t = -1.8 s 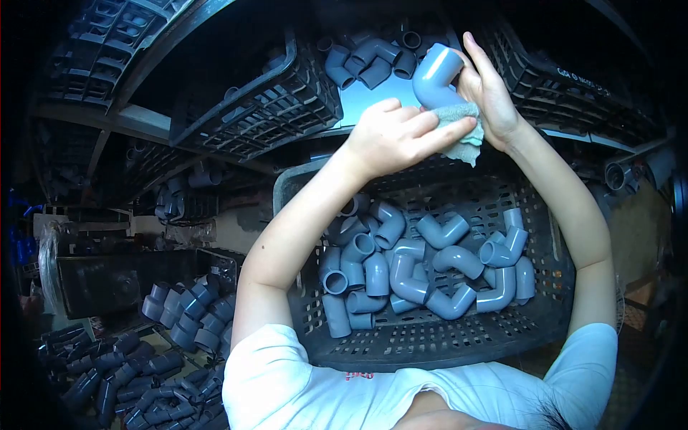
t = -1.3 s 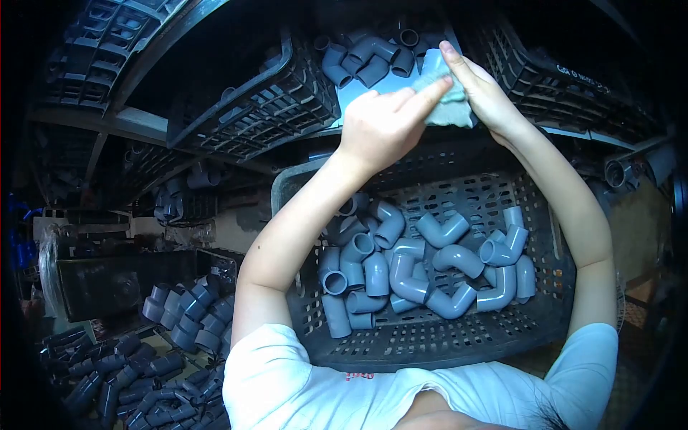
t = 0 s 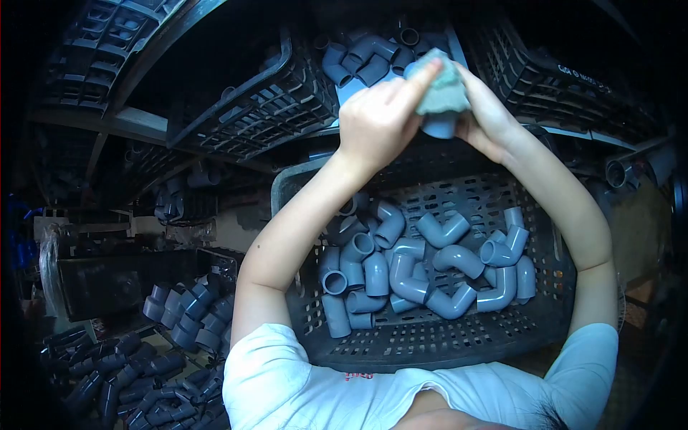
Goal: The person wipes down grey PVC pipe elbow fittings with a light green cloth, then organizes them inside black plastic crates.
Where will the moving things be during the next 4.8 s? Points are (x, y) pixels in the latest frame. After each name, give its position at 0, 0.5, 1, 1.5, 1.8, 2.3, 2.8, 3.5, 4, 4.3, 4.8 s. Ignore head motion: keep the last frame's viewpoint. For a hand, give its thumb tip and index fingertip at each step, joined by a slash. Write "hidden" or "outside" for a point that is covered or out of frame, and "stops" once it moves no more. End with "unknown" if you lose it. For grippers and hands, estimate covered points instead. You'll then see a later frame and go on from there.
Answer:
light green cloth: (442, 88) (432, 83) (439, 88) (443, 113) (440, 95) (415, 76) (449, 135) (450, 88) (382, 46) (390, 52) (381, 51)
grey PVC elbow fitting: (436, 99) (422, 75) (444, 73) (418, 80) (417, 80) (447, 92) (447, 89) (425, 81) (416, 78) (416, 85) (412, 86)
grey PVC elbow fitting: (442, 232) (442, 232) (442, 232) (442, 232) (442, 232) (442, 232) (442, 232) (442, 232) (442, 232) (442, 232) (429, 226)
left hand: (404, 107)/(436, 62) (400, 105)/(425, 58) (400, 99)/(437, 66) (418, 113)/(456, 97) (410, 102)/(445, 76) (389, 83)/(419, 59) (429, 132)/(466, 131) (416, 104)/(461, 72) (367, 73)/(369, 21) (373, 79)/(374, 39) (349, 48)/(351, 40)
right hand: (448, 58)/(418, 70) (454, 55)/(428, 63) (456, 48)/(431, 55) (435, 61)/(411, 86) (436, 70)/(416, 72) (451, 69)/(430, 81) (454, 69)/(428, 86) (454, 81)/(452, 72) (433, 84)/(409, 64) (425, 98)/(421, 79) (431, 246)/(443, 223)

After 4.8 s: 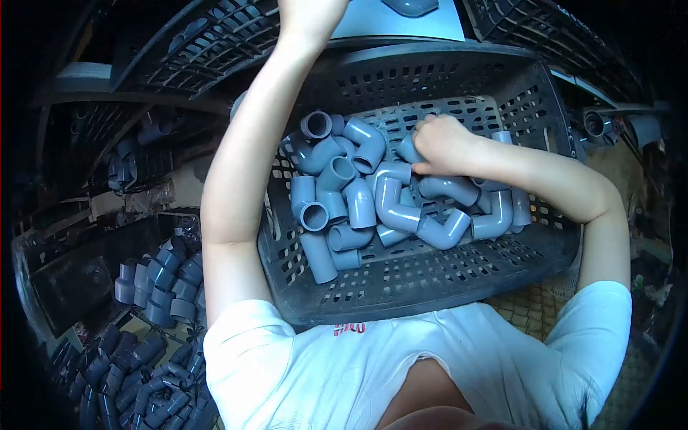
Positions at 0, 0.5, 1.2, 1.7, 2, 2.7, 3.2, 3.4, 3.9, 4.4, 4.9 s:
light green cloth: outside outside outside outside (468, 17) outside outside outside outside outside outside
grey PVC elbow fitting: (415, 148) outside outside outside outside outside outside outside outside outside outside
left hand: outside outside outside outside (430, 16)/(482, 6) outside outside outside outside (411, 6)/outside outside
right hand: (418, 170)/(430, 145) outside outside outside outside outside outside outside outside outside outside

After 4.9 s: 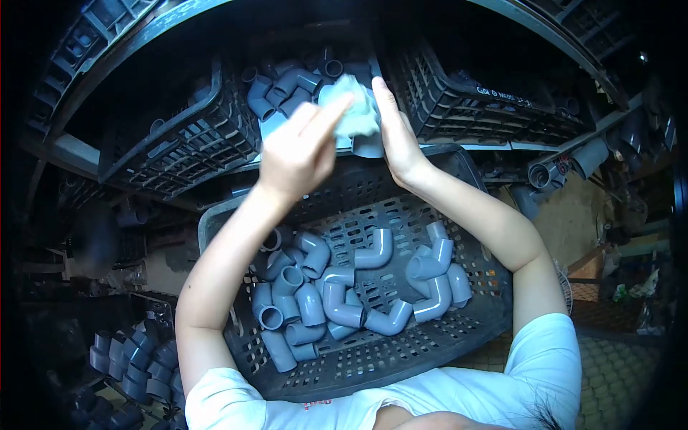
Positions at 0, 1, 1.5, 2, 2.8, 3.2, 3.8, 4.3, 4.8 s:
light green cloth: (354, 109) (335, 99) (368, 128) (366, 128) (365, 135) (353, 130) (355, 137) (382, 156) (372, 136)
grey PVC elbow fitting: (363, 116) (357, 115) (344, 93) (344, 106) (342, 115) (347, 104) (367, 108) (358, 117) (362, 107)
left hand: (329, 128)/(355, 96) (319, 118)/(339, 86) (338, 146)/(375, 120) (338, 141)/(370, 117) (349, 155)/(384, 137) (339, 150)/(366, 130) (343, 145)/(362, 116) (352, 167)/(387, 145) (346, 147)/(371, 116)
right hand: (381, 82)/(347, 95) (374, 76)/(343, 98) (366, 78)/(340, 85) (373, 82)/(344, 105) (361, 100)/(340, 109) (356, 103)/(328, 116) (372, 69)/(336, 112) (372, 81)/(335, 114) (387, 83)/(346, 100)

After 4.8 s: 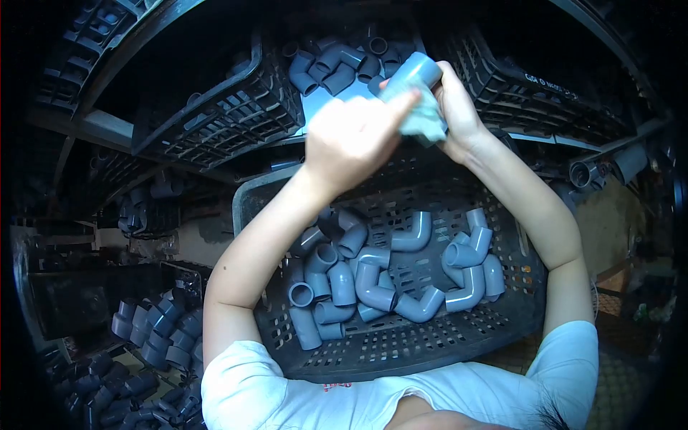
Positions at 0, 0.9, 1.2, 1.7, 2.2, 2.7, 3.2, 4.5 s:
light green cloth: (420, 113) (413, 115) (396, 95) (415, 126) (439, 164) (401, 104) (419, 118) (419, 118)
grey PVC elbow fitting: (409, 84) (395, 87) (394, 131) (390, 105) (401, 105) (380, 81) (381, 82) (383, 70)
left hand: (393, 124)/(420, 92) (387, 134)/(415, 98) (372, 118)/(397, 83) (396, 145)/(418, 119) (412, 166)/(445, 155) (369, 116)/(398, 85) (386, 127)/(425, 109) (394, 134)/(413, 111)
right hand: (434, 61)/(392, 76) (417, 58)/(377, 87) (417, 58)/(380, 94) (428, 63)/(405, 81) (415, 61)/(404, 85) (428, 67)/(383, 74) (422, 66)/(385, 49) (402, 91)/(385, 55)

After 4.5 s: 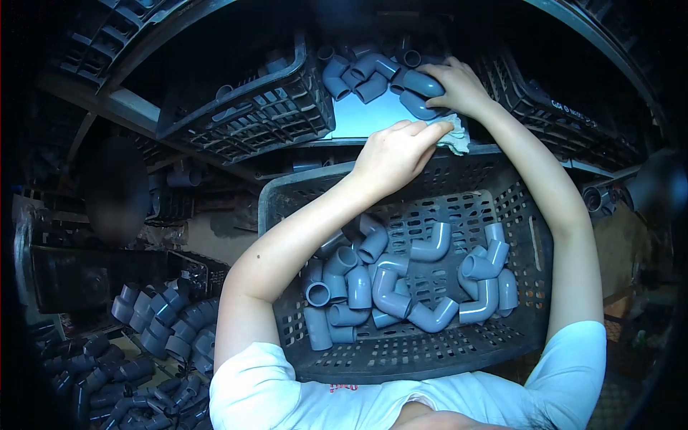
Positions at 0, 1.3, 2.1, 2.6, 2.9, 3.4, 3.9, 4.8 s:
light green cloth: (453, 133) (379, 86) (464, 142) (452, 124) (464, 154) (468, 150) (449, 113) (450, 136)
grey PVC elbow fitting: (434, 247) (420, 243) (453, 122) (462, 160) (457, 114) (465, 99) (460, 120) (478, 115)
left hand: (427, 146)/(448, 126) (376, 89)/(379, 86) (437, 156)/(466, 126) (430, 139)/(460, 117) (443, 152)/(476, 143) (441, 152)/(477, 139) (414, 120)/(457, 99) (428, 138)/(464, 128)
right hand: (433, 105)/(420, 68) (440, 257)/(422, 237) (473, 97)/(441, 98) (471, 93)/(433, 103) (464, 87)/(433, 108) (481, 77)/(442, 92) (469, 87)/(439, 93) (493, 89)/(455, 93)

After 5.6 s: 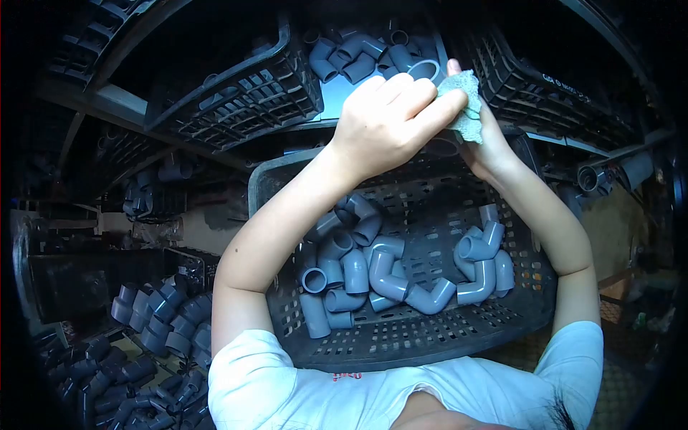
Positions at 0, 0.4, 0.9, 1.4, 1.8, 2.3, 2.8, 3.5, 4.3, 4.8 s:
light green cloth: (462, 105) (457, 114) (438, 95) (457, 127) (463, 137) (472, 147) (476, 143) (457, 115) (504, 143) (489, 131)
grey PVC elbow fitting: (434, 91) (433, 95) (461, 102) (442, 92) (450, 96) (452, 97) (457, 88) (454, 85) (414, 66) hidden
left hand: (434, 109)/(456, 97) (432, 123)/(460, 113) (413, 99)/(433, 80) (428, 132)/(465, 118) (436, 145)/(474, 130) (449, 153)/(488, 139) (451, 149)/(485, 132) (427, 123)/(466, 96) (476, 142)/(508, 122) (462, 139)/(489, 94)
right hand: (469, 66)/(433, 82) (456, 67)/(428, 95) (468, 60)/(427, 79) (463, 62)/(414, 94) (469, 58)/(426, 95) (474, 58)/(428, 91) (479, 59)/(437, 72) (468, 62)/(435, 85) (424, 39)/(400, 64) (313, 21)/(330, 6)

